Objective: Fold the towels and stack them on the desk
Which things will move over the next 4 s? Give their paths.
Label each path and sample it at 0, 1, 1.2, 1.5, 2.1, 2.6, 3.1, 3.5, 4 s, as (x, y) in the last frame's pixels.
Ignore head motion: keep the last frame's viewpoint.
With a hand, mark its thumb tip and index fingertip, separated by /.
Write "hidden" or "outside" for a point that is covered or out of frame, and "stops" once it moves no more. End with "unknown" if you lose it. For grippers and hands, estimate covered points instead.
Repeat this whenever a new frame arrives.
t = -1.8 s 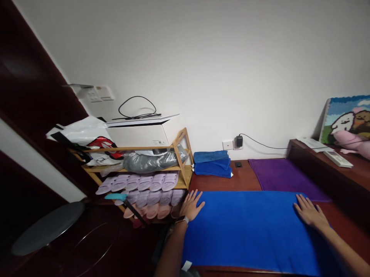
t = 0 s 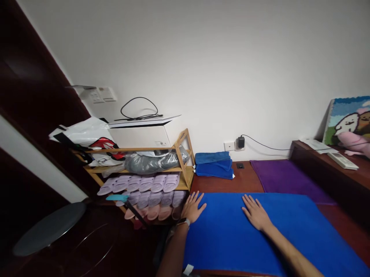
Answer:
right hand: (243, 208)/(243, 197) (247, 207)/(245, 196) (240, 213)/(238, 201) (293, 204)/(294, 195) (246, 204)/(245, 193) (297, 204)/(297, 195) (242, 219)/(241, 206) (300, 233)/(299, 219) (253, 225)/(252, 211)

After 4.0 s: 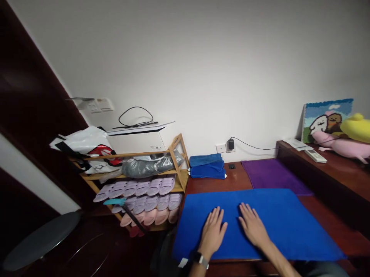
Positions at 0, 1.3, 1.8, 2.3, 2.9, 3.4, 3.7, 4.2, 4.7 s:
royal blue towel: (247, 222) (247, 222) (247, 222) (248, 222) (225, 221) (209, 227) (211, 227) (211, 230) (207, 212)
left hand: (223, 226)/(222, 211) (196, 200)/(194, 193) (247, 215)/(248, 212) unknown
right hand: (241, 218)/(241, 206) (280, 197)/(281, 189) (290, 194)/(287, 190) (291, 190)/(287, 190) (227, 175)/(223, 175) (190, 201)/(184, 201) (190, 200)/(186, 202) (194, 191)/(197, 190) (239, 173)/(240, 171)

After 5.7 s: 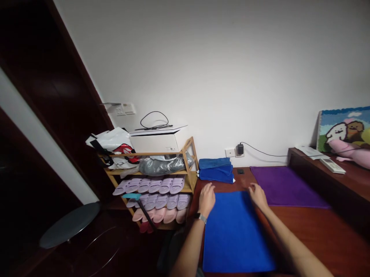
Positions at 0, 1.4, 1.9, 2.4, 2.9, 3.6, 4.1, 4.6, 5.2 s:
left hand: (213, 192)/(217, 188) (221, 227)/(216, 215) (227, 208)/(224, 198) (238, 204)/(238, 195) (224, 201)/(221, 193) (218, 200)/(217, 191) (243, 204)/(240, 195) (216, 201)/(213, 193) (216, 200)/(213, 192)
right hand: (246, 186)/(247, 185) (253, 211)/(254, 201) (251, 206)/(253, 197) stops

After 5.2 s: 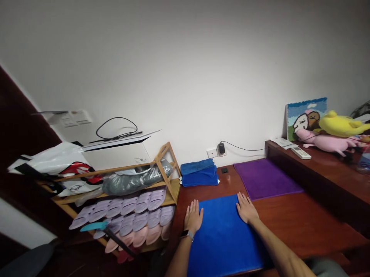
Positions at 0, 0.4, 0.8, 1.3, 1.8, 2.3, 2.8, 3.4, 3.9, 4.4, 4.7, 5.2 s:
left hand: (202, 208)/(199, 199) (242, 205)/(240, 195) (209, 208)/(205, 200) (206, 207)/(202, 199) (240, 212)/(237, 203) (198, 225)/(194, 215) (211, 221)/(207, 209) (202, 236)/(197, 223) (201, 232)/(196, 219) (239, 235)/(235, 220) (200, 249)/(195, 232) (202, 247)/(196, 229)
right hand: (237, 203)/(238, 194) (239, 206)/(237, 195) (237, 203)/(239, 194) (237, 202)/(238, 193) (240, 210)/(240, 200) (240, 209)/(241, 200) (243, 223)/(244, 210) (243, 223)/(245, 211) (243, 222)/(244, 210) (246, 233)/(246, 219) (246, 234)/(247, 219) (248, 240)/(248, 224)

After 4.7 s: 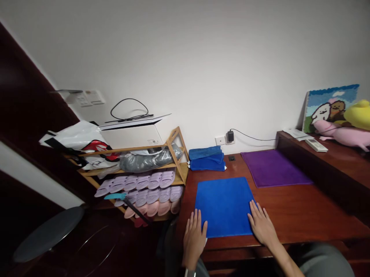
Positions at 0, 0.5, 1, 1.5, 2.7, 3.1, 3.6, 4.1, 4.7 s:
left hand: (206, 222)/(202, 209) (208, 221)/(203, 206) (232, 212)/(229, 200) (205, 217)/(200, 204) (199, 206)/(196, 196) (228, 200)/(228, 190) (215, 190)/(211, 182) (210, 189)/(207, 180) (205, 195)/(201, 187)
right hand: (248, 214)/(250, 202) (251, 219)/(251, 206) (251, 219)/(251, 206) (247, 207)/(248, 196) (246, 203)/(247, 193) (239, 186)/(240, 178) (239, 186)/(241, 179) (240, 188)/(242, 181) (241, 189)/(242, 181)

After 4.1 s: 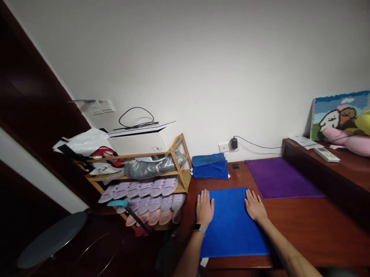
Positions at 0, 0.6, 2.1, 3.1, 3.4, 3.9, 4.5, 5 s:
royal blue towel: (232, 222) (232, 222) (232, 222) (239, 229) (273, 245) (274, 154) (276, 174) (278, 177)
left hand: (214, 199)/(211, 189) (208, 205)/(204, 196) (196, 228)/(196, 216) (193, 253)/(194, 247) (213, 206)/(215, 204) (242, 145)/(242, 145) (259, 187)/(262, 187) (209, 205)/(211, 200)
right hand: (245, 198)/(247, 190) (246, 199)/(247, 191) (250, 209)/(250, 199) (315, 263)/(294, 244) (341, 217)/(326, 205) (311, 134)/(308, 134) (316, 189)/(308, 186) (275, 198)/(271, 197)

